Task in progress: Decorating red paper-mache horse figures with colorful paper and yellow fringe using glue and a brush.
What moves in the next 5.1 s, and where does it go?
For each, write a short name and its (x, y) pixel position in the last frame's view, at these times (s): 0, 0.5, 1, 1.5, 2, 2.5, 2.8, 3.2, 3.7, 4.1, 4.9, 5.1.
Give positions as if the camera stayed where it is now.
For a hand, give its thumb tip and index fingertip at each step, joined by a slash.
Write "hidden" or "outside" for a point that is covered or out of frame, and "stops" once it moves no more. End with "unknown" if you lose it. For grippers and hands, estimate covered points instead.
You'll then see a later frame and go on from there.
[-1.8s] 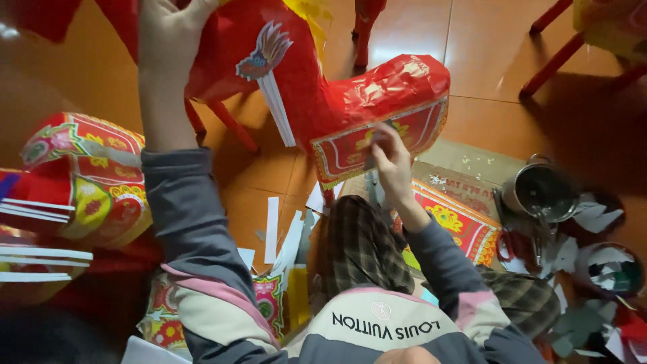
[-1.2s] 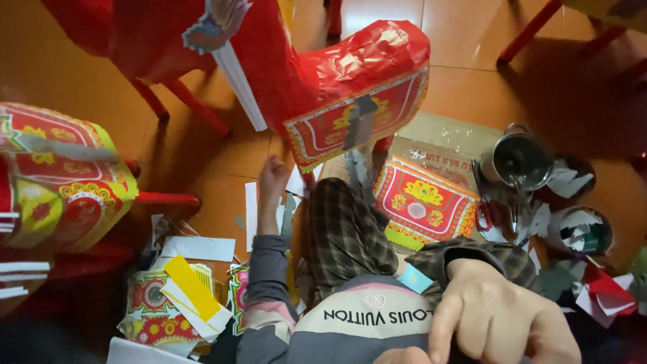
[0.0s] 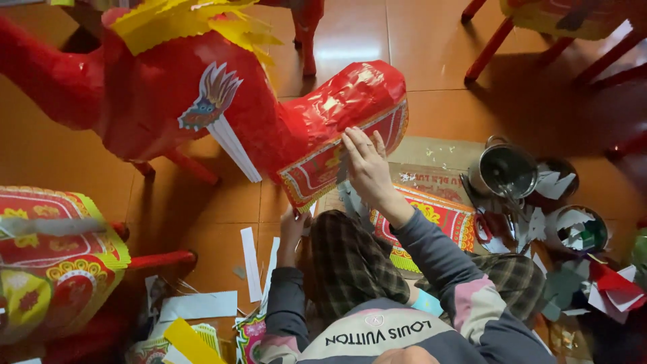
red paper horse with yellow mane: (278, 126) (314, 79) (372, 53) (347, 77) (308, 144) (310, 145) (329, 133) (324, 140) (324, 140) (330, 135) stops
glue brush: hidden hidden hidden hidden hidden hidden hidden (520, 205) (499, 121) (446, 50) (436, 41) (465, 29)
left hand: (309, 213)/(301, 207) (317, 192)/(308, 186) (373, 190)/(372, 181) (297, 205)/(289, 200) (300, 225)/(289, 222) (311, 229)/(299, 227) (316, 239)/(300, 232) (299, 269)/(301, 268) (306, 187)/(309, 186) (321, 50)/(308, 41) outside outside
right hand: (351, 158)/(342, 134) (327, 182)/(315, 175) (316, 110)/(330, 91) (347, 139)/(346, 125) (349, 151)/(347, 128) (385, 159)/(392, 135) (493, 186)/(497, 190) (519, 216)/(517, 212) (504, 159)/(498, 152) (499, 107)/(488, 86) (515, 104)/(490, 71) (534, 104)/(517, 74)

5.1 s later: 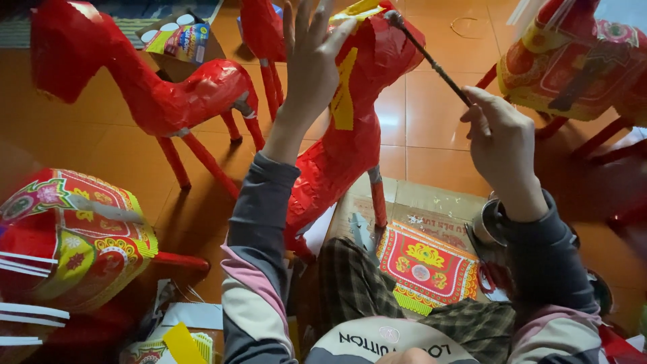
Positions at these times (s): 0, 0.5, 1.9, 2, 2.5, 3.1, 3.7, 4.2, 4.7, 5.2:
glue brush: (433, 63) (431, 63) (408, 111) (411, 80) (376, 38) (345, 26) (355, 23) (376, 27) (318, 61) (304, 68)
left hand: (344, 33)/(352, 13) (337, 38)/(356, 15) (314, 78)/(310, 72) (308, 94)/(302, 89) (343, 121)/(319, 91) (341, 113)/(324, 79) (336, 111)/(325, 81) stops
right hand: (479, 113)/(464, 90) (472, 107)/(458, 94) (444, 144)/(428, 133) (442, 122)/(425, 114) (354, 49)/(363, 56) (343, 47)/(357, 53) (357, 34)/(362, 40) (368, 30)/(365, 24) (365, 64)/(346, 45) (358, 65)/(343, 37)

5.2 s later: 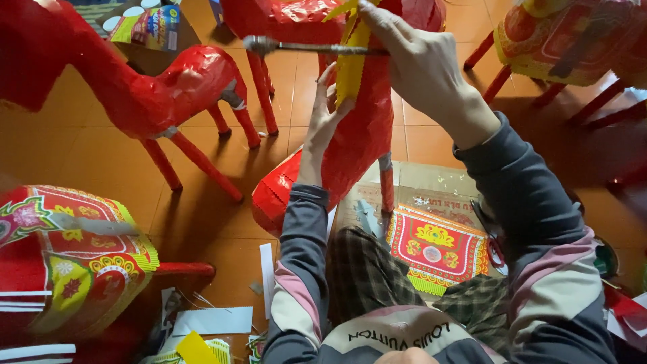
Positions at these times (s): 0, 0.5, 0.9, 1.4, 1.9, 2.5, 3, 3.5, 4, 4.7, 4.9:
glue brush: (321, 49) (338, 44) (402, 113) (383, 113) (381, 140) (396, 161) (425, 178) (442, 185) (432, 180) (439, 78) (426, 88)
left hand: (350, 98)/(336, 65) (352, 101)/(336, 66) (353, 103)/(338, 69) (346, 101)/(343, 76) (350, 102)/(346, 78) (357, 103)/(346, 74) (368, 106)/(347, 80) (349, 117)/(333, 103) (364, 125)/(363, 102) (395, 118)/(336, 90) (395, 118)/(337, 89)
right hand: (384, 41)/(371, 8) (392, 54)/(377, 21) (418, 156)/(411, 143) (407, 156)/(397, 142) (407, 168)/(393, 158) (421, 190)/(409, 182) (444, 199)/(436, 190) (458, 206)/(450, 199) (451, 200)/(444, 192) (455, 119)/(457, 106) (451, 123)/(452, 111)

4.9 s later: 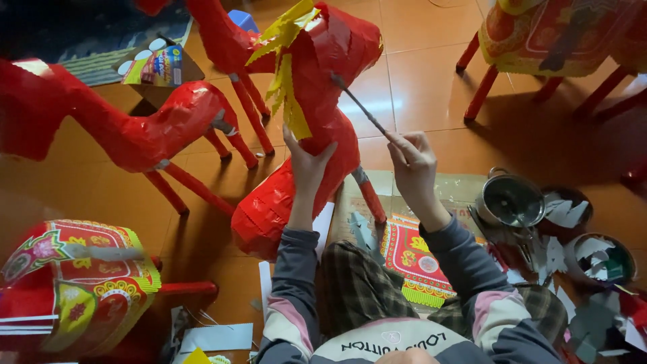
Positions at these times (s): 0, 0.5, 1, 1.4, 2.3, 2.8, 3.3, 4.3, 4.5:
red paper horse with yellow mane: (318, 142) (308, 148) (316, 146) (313, 155) (308, 151) (308, 154) (311, 155) (300, 159) (297, 163)
glue brush: (364, 109) (407, 129) (531, 231) (513, 212) (350, 230) (300, 252) (329, 241) (369, 207) (402, 208)
left hand: (340, 139)/(284, 118) (327, 136)/(274, 115) (328, 131)/(281, 121) (311, 170)/(278, 160) (301, 254)/(287, 245) (300, 254)/(295, 251) (302, 252)/(296, 249) (310, 250)/(302, 250) (308, 253)/(298, 251)
right hand: (394, 140)/(390, 129) (426, 164)/(420, 149) (540, 243)/(538, 240) (518, 224)/(519, 227) (357, 220)/(349, 212) (317, 251)/(310, 250) (338, 234)/(328, 234) (367, 189)/(361, 179) (375, 210)/(368, 195)

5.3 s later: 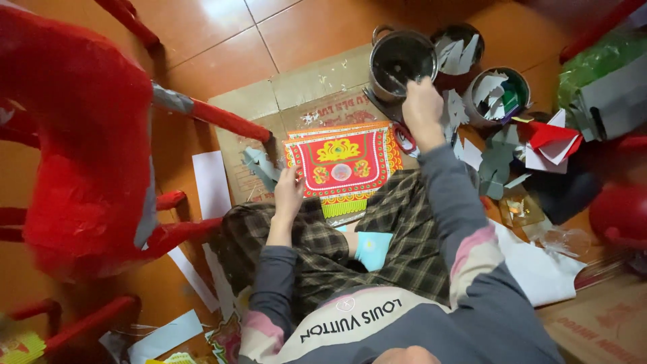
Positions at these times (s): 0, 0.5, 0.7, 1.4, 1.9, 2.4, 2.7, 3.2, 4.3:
glue brush: (406, 83) (372, 148) (363, 160) (377, 167) (359, 151) (371, 150) (373, 108) (414, 79) (414, 79)
gray paper cutout: (263, 168) (263, 168) (263, 168) (263, 168) (263, 168) (261, 167) (262, 172) (318, 170) (343, 165)
left hand: (300, 180)/(298, 169) (315, 189)/(311, 174) (315, 188)/(311, 173) (313, 187)/(311, 174) (312, 186)/(311, 174) (268, 171)/(245, 173) (266, 176)/(251, 175) (324, 172)/(318, 166) (339, 157)/(338, 141)
right hand: (407, 94)/(409, 94) (383, 141)/(378, 136) (376, 160)/(371, 158) (389, 160)/(386, 159) (369, 153)/(367, 151) (379, 154)/(381, 154) (374, 131)/(375, 125) (379, 129)/(370, 129) (343, 177)/(349, 167)

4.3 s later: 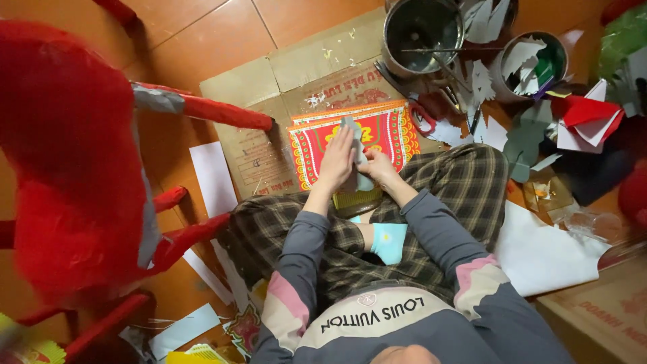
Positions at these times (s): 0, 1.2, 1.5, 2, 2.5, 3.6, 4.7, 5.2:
red patterned paper saddle panel: (352, 154) (348, 155) (348, 155) (348, 153) (328, 188) (126, 241) (127, 219) (126, 219)
gray paper cutout: (355, 154) (347, 160) (347, 158) (344, 166) (310, 201) (106, 272) (112, 257) (107, 255)
left hand: (352, 148)/(351, 130) (309, 137)/(305, 126) (311, 135)/(308, 122) (312, 147)/(314, 146) (253, 216)/(249, 211) (95, 334)/(101, 338) (81, 206)/outside (65, 210)/(1, 221)
right hand: (355, 166)/(361, 155) (362, 160)/(365, 156) (382, 128)/(381, 117) (378, 129)/(392, 103) (353, 140)/(360, 133) (74, 144)/(91, 139) (71, 146)/(85, 137) (72, 131)/(78, 119)

